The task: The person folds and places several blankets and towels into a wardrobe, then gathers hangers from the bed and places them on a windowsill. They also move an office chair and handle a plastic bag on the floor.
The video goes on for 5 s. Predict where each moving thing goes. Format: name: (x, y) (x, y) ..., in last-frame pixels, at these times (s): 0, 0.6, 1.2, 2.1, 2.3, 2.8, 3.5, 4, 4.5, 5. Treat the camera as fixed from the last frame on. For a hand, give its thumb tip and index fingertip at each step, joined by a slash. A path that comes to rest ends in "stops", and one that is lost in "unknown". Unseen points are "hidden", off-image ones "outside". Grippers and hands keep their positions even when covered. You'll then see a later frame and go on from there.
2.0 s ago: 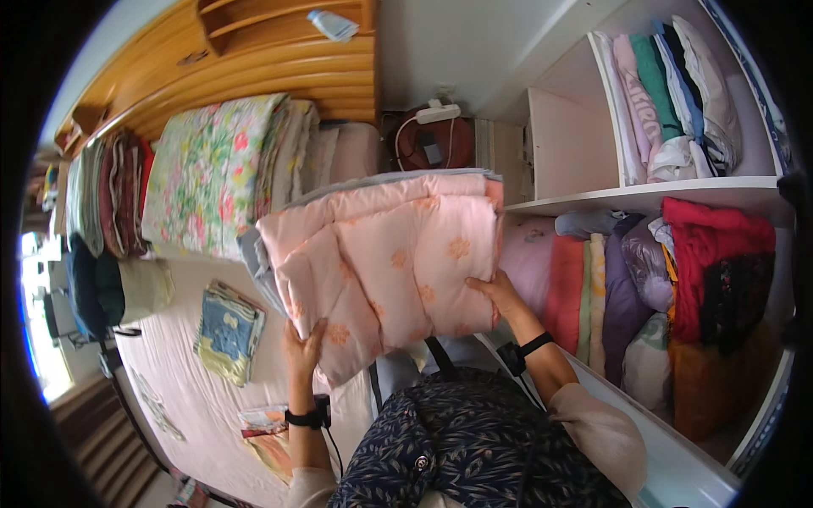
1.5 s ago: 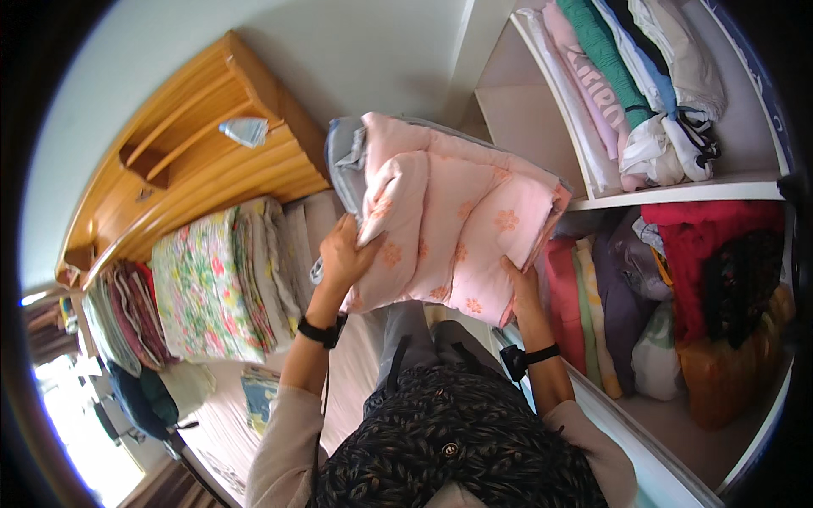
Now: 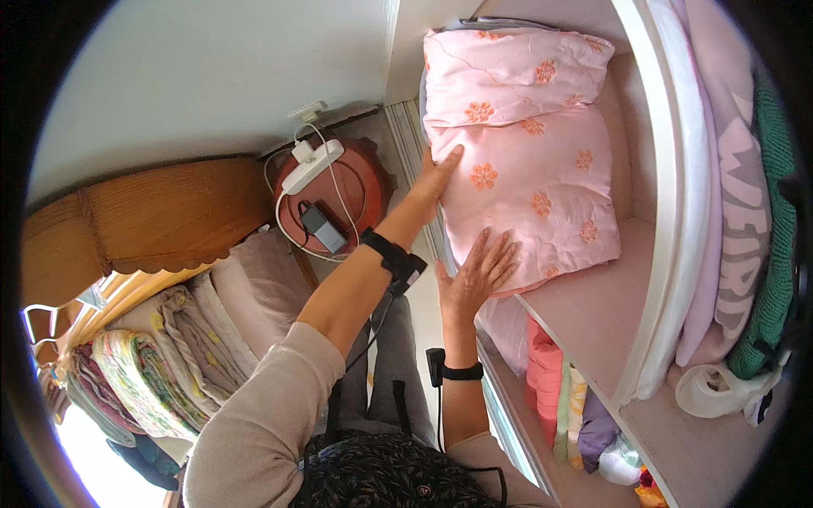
folded pink floral quilt with gray layer: (521, 152) (566, 140) (575, 143) (573, 146) (573, 143) (569, 151) (545, 150) stops
left hand: (465, 150)/(432, 144) (548, 151)/(516, 119) (562, 192)/(533, 190) (537, 117)/(549, 86) (494, 187)/(500, 143) (419, 273)/(418, 243) (341, 357)/(328, 337) (356, 429)/(340, 422) (369, 472)/(361, 468) (383, 493)/(387, 480)
right hand: (446, 262)/(490, 227) (534, 224)/(569, 198) (544, 233)/(580, 208) (545, 239)/(569, 213) (530, 223)/(568, 202) (537, 203)/(552, 186) (351, 341)/(342, 322) (356, 353)/(338, 333) (337, 448)/(324, 439) (338, 479)/(326, 466)

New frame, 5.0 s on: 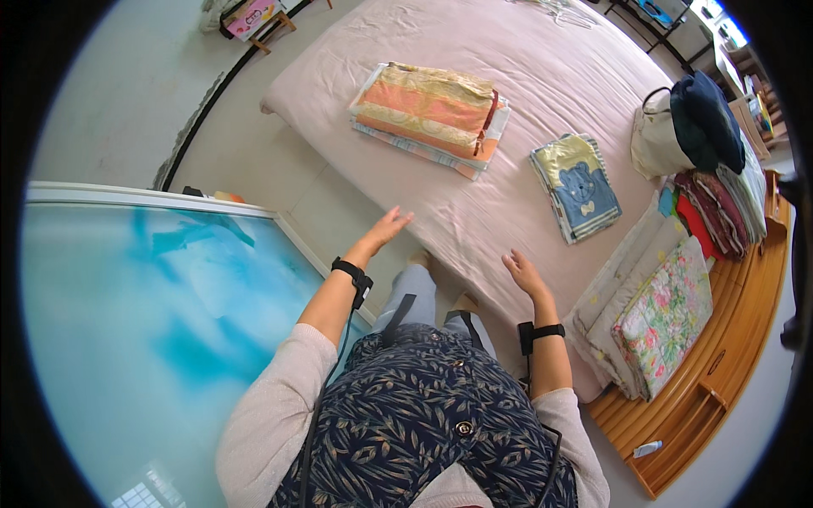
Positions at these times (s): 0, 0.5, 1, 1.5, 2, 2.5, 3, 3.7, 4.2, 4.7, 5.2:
folded gold and orange patterned blanket: (426, 110) (426, 110) (428, 106) (430, 117) (429, 106) (435, 161) (494, 227) (513, 328) (529, 393) (528, 282) (520, 246)
folded carrot-print and striped blankets: (426, 150) (426, 150) (431, 115) (434, 125) (432, 116) (439, 166) (494, 225) (516, 318) (532, 387) (526, 274) (520, 241)
left hand: (411, 216)/(397, 208) (374, 140)/(369, 158) (372, 109)/(355, 106) (378, 100)/(374, 108) (370, 95)/(376, 104) (381, 133)/(385, 136) (452, 165)/(454, 165) (518, 229)/(522, 229) (556, 310)/(556, 303) (490, 200)/(489, 204) (475, 201)/(467, 179)
right hand: (502, 258)/(511, 250) (465, 170)/(482, 182) (491, 143)/(493, 150) (490, 145)/(492, 149) (481, 141)/(481, 145) (480, 216)/(480, 218) (509, 303)/(505, 298) (474, 385)/(471, 378) (476, 440)/(469, 432) (522, 350)/(519, 345) (511, 300)/(531, 315)

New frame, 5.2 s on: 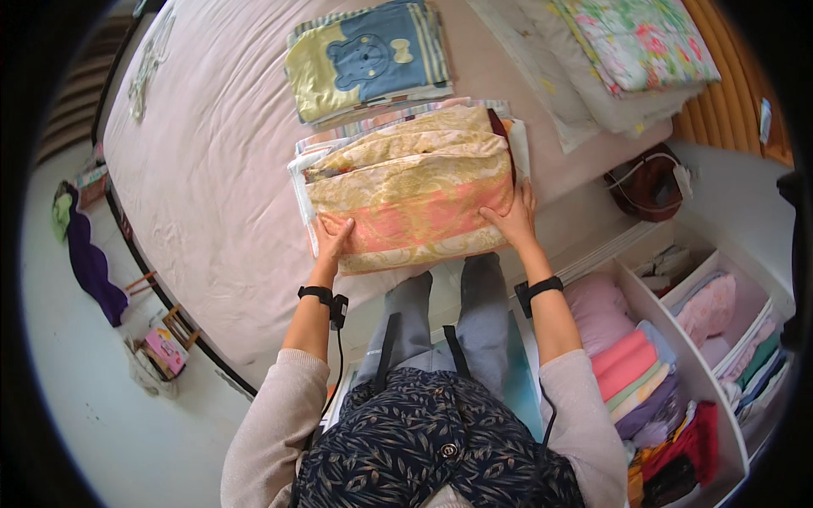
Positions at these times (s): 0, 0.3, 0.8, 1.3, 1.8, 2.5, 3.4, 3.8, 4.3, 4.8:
folded gold and orange patterned blanket: (412, 190) (404, 196) (424, 192) (403, 203) (238, 291) (247, 245) (247, 245) (247, 245) hidden hidden
folded carrot-print and striped blankets: (409, 175) (318, 197) (318, 197) (318, 197) (318, 197) (396, 180) (468, 227) (659, 312) (730, 328) (743, 304)
left hand: (348, 219)/(325, 212) (357, 233)/(355, 221) (393, 218)/(364, 203) (367, 233)/(372, 218) (244, 325)/(242, 318) (328, 202)/(327, 197) (396, 273)/(388, 242) (587, 315)/(593, 274) (709, 323)/(721, 317) (728, 289)/(736, 297)
right hand: (485, 207)/(517, 180) (486, 202)/(492, 198) (495, 207)/(503, 198) (483, 220)/(488, 207) (302, 286)/(302, 265) (510, 185)/(529, 172) (493, 274)/(495, 260) (610, 344)/(612, 332) (678, 328)/(677, 320) (698, 314)/(698, 306)

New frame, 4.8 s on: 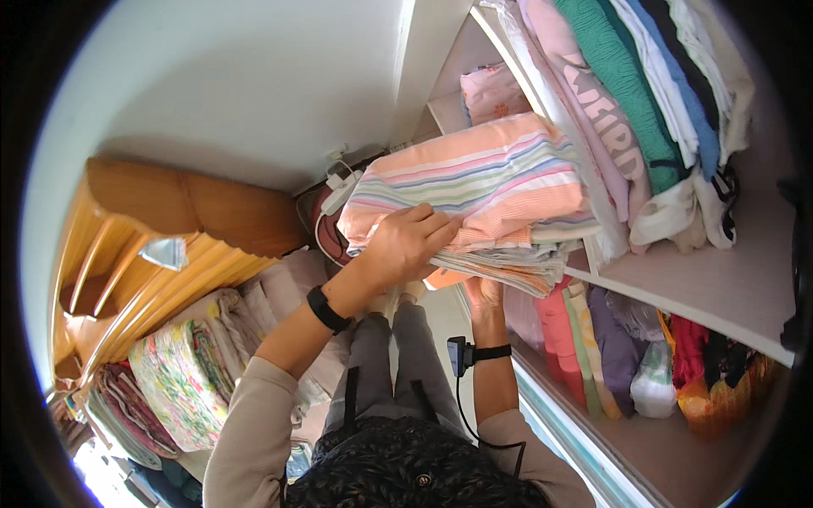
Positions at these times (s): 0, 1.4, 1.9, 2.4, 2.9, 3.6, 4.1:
folded carrot-print and striped blankets: (470, 203) (517, 149) (527, 158) (526, 148) (530, 151) (527, 140) (540, 145)
left hand: (435, 256)/(454, 224) (507, 115)/(523, 97) (498, 218)/(536, 182) (535, 194)/(559, 174) (525, 181)/(549, 184) (477, 108)/(504, 101) (501, 99)/(525, 90)
right hand: (493, 262)/(487, 239) (575, 218)/(596, 220) (541, 244)/(522, 241) (591, 211)/(598, 209) (531, 208)/(546, 197) (530, 170)/(562, 157) (531, 184)/(556, 176)

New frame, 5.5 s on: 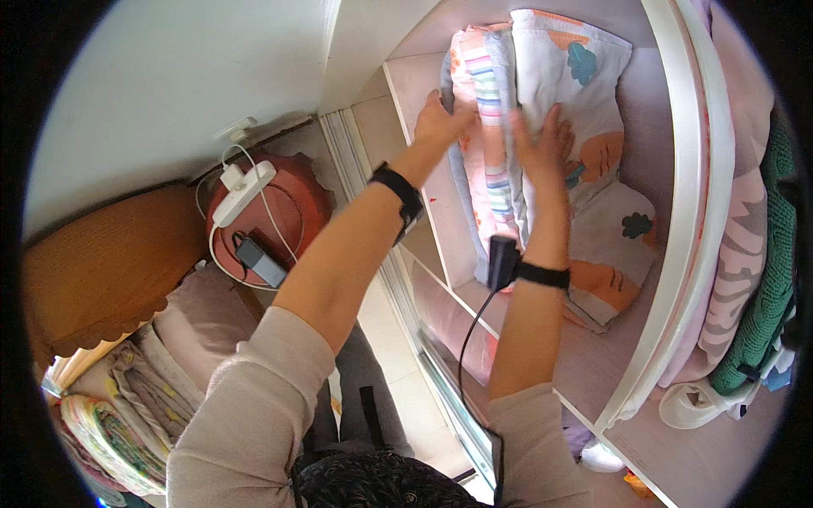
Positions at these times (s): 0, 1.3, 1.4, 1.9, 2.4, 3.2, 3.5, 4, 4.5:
folded pink floral quilt with gray layer: (471, 159) (482, 182) stops
folded carrot-print and striped blankets: (572, 165) (551, 167) stops
left hand: (473, 107)/(453, 99) (278, 370)/(277, 355) (254, 398)/(252, 383) (311, 474)/(310, 464) (348, 488)/(347, 480) (377, 506)/(386, 498) (361, 497)/(368, 492) (349, 495)/(350, 488) (364, 501)/(360, 491)
right hand: (509, 117)/(557, 108) (299, 357)/(298, 327) (285, 364)/(281, 334) (288, 393)/(282, 370) (310, 476)/(298, 464) (336, 505)/(320, 489) (326, 496)/(311, 485) (317, 482)/(300, 474) (331, 496)/(326, 489)

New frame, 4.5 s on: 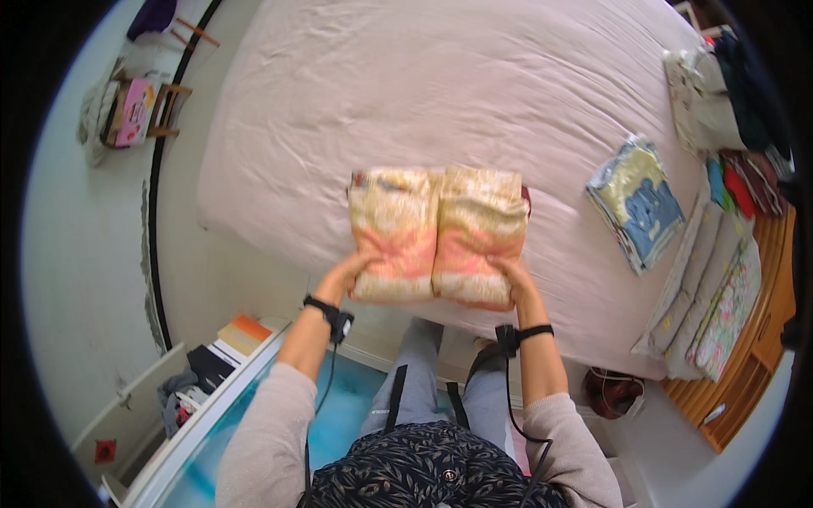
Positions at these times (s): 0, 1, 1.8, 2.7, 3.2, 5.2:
folded gold and orange patterned blanket: (438, 236) (623, 458) (649, 491) (623, 500) (615, 496) (606, 500)
left hand: (384, 256)/(388, 249) (607, 446)/(610, 428) (636, 475)/(622, 473) (610, 498)/(600, 497) (609, 493)/(600, 491) (597, 499)/(599, 503)
right hand: (489, 258)/(488, 250) (597, 474)/(597, 469) (633, 501)/(638, 504) (613, 494)/(612, 497) (601, 505)/outside (590, 507)/outside

